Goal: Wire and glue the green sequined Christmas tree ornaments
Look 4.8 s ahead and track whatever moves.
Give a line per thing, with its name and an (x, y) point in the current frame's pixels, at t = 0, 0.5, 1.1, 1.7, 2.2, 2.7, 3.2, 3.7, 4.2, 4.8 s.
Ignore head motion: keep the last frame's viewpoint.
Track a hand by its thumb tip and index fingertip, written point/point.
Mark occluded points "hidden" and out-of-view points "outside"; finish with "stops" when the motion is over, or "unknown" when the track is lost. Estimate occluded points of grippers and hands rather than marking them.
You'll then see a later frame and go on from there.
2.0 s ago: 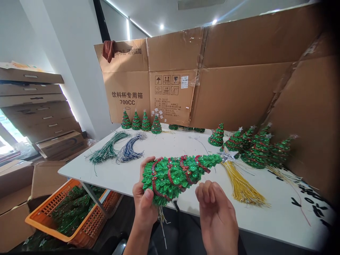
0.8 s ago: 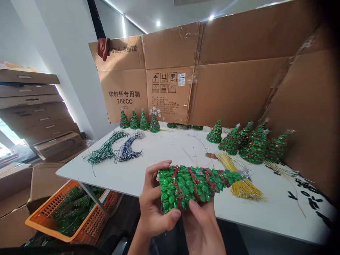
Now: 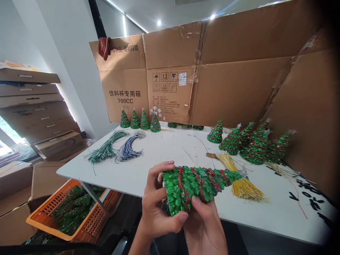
green sequined Christmas tree with red garland, silver star and dangling wires: (193, 186) (194, 186) (194, 186) (193, 186) (193, 185) (205, 188) (207, 188) (209, 189) stops
left hand: (189, 215)/(185, 198) (190, 213)/(186, 195) (191, 215)/(186, 197) (193, 222)/(187, 198) (193, 223)/(189, 196) (190, 225)/(191, 198) (190, 225)/(192, 205) (193, 225)/(192, 210) (196, 224)/(193, 209) (195, 226)/(192, 212)
right hand: (194, 188)/(200, 170) (194, 187)/(199, 170) (194, 188)/(201, 170) (203, 191)/(201, 170) (199, 189)/(201, 170) (197, 194)/(208, 175) (199, 195)/(209, 176) (202, 198)/(207, 176) (202, 200)/(207, 177) (203, 200)/(208, 178)

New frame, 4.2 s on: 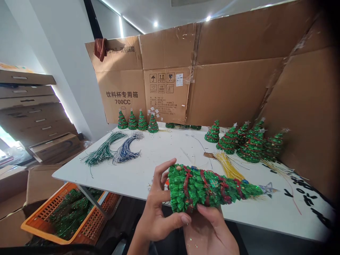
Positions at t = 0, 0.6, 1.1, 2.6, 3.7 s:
green sequined Christmas tree with red garland, silver star and dangling wires: (207, 188) (207, 189) (208, 189) (187, 174) (189, 175)
left hand: (193, 223)/(190, 208) (192, 225)/(189, 211) (193, 224)/(189, 213) (157, 186)/(168, 178) (176, 196)/(176, 183)
right hand: (199, 199)/(204, 177) (200, 200)/(205, 177) (199, 200)/(205, 179) (181, 188)/(202, 161) (187, 186)/(199, 162)

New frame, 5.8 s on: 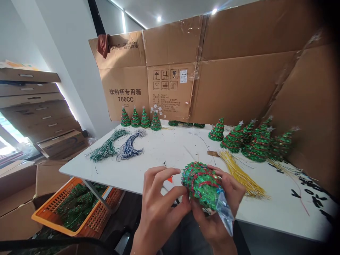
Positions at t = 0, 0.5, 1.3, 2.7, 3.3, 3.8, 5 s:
green sequined Christmas tree with red garland, silver star and dangling wires: (205, 186) (211, 186) (213, 184) (212, 179) (204, 177) (207, 179) (200, 172)
left hand: (183, 188)/(190, 193) (181, 185)/(189, 191) (178, 188)/(180, 191) (201, 205)/(206, 188) (200, 205)/(206, 188) (207, 215)/(209, 192) (180, 180)/(179, 177)
right hand: (196, 196)/(224, 174) (194, 194)/(221, 171) (194, 192)/(224, 173) (224, 183)/(211, 168) (217, 182)/(208, 169) (212, 194)/(212, 173) (216, 180)/(210, 162)

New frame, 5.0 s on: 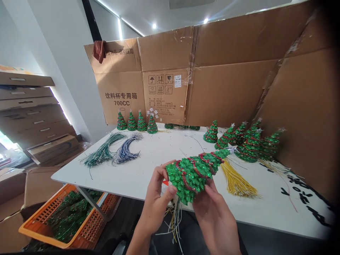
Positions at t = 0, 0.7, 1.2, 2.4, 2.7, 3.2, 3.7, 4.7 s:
green sequined Christmas tree with red garland, silver star and dangling wires: (193, 174) (189, 169) (182, 170) (161, 159) (159, 158) (157, 158) (160, 158) (161, 157)
left hand: (173, 182)/(173, 179) (163, 173)/(169, 158) (164, 172)/(168, 160) (145, 163)/(155, 157) (143, 163)/(154, 157) (142, 163)/(152, 156) (145, 163)/(154, 156) (146, 162)/(158, 157)
right hand: (207, 181)/(203, 164) (194, 181)/(203, 160) (192, 183)/(198, 161) (203, 184)/(205, 186) (204, 179)/(202, 177) (211, 184)/(206, 185) (213, 191)/(212, 195) (186, 187)/(188, 194)

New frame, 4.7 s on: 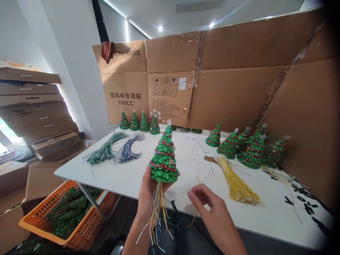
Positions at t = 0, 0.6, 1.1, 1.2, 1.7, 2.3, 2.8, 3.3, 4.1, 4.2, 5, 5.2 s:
left hand: (150, 163)/(162, 158) (146, 165)/(165, 160) (143, 165)/(167, 162) (144, 165)/(172, 164) (145, 166)/(173, 165) (144, 166)/(166, 160) (144, 167)/(169, 161) (144, 168)/(171, 163) (145, 168)/(171, 163) (145, 168)/(172, 164) (146, 168)/(173, 166) (145, 168)/(174, 167)
right hand: (189, 190)/(190, 197) (165, 191)/(166, 199) (163, 190)/(161, 194) (161, 191)/(158, 195) (164, 193)/(161, 200) (161, 197)/(159, 202) (159, 200)/(158, 200) (153, 208)/(157, 196) (159, 200)/(157, 198) (159, 200)/(157, 198) (157, 201)/(157, 195) (158, 202)/(156, 196)

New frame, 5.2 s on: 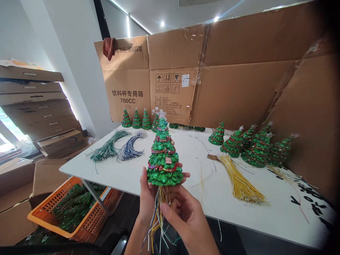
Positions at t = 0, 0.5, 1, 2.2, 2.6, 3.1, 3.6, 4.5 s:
green sequined Christmas tree with red garland, silver star and dangling wires: (164, 158) (161, 157) (160, 158) (182, 161) (193, 161) (204, 165) (202, 169) (191, 176)
left hand: (149, 166)/(178, 165) (145, 166)/(176, 164) (147, 166)/(172, 161) (180, 190)/(164, 161) (186, 188)/(170, 161) (189, 189)/(182, 169) (178, 183)/(187, 180) (172, 178)/(183, 170)
right hand: (162, 200)/(160, 193) (163, 199)/(162, 194) (167, 195)/(163, 197) (200, 179)/(190, 167) (209, 180)/(194, 168) (215, 182)/(198, 174) (220, 181)/(201, 168) (218, 185)/(199, 169)

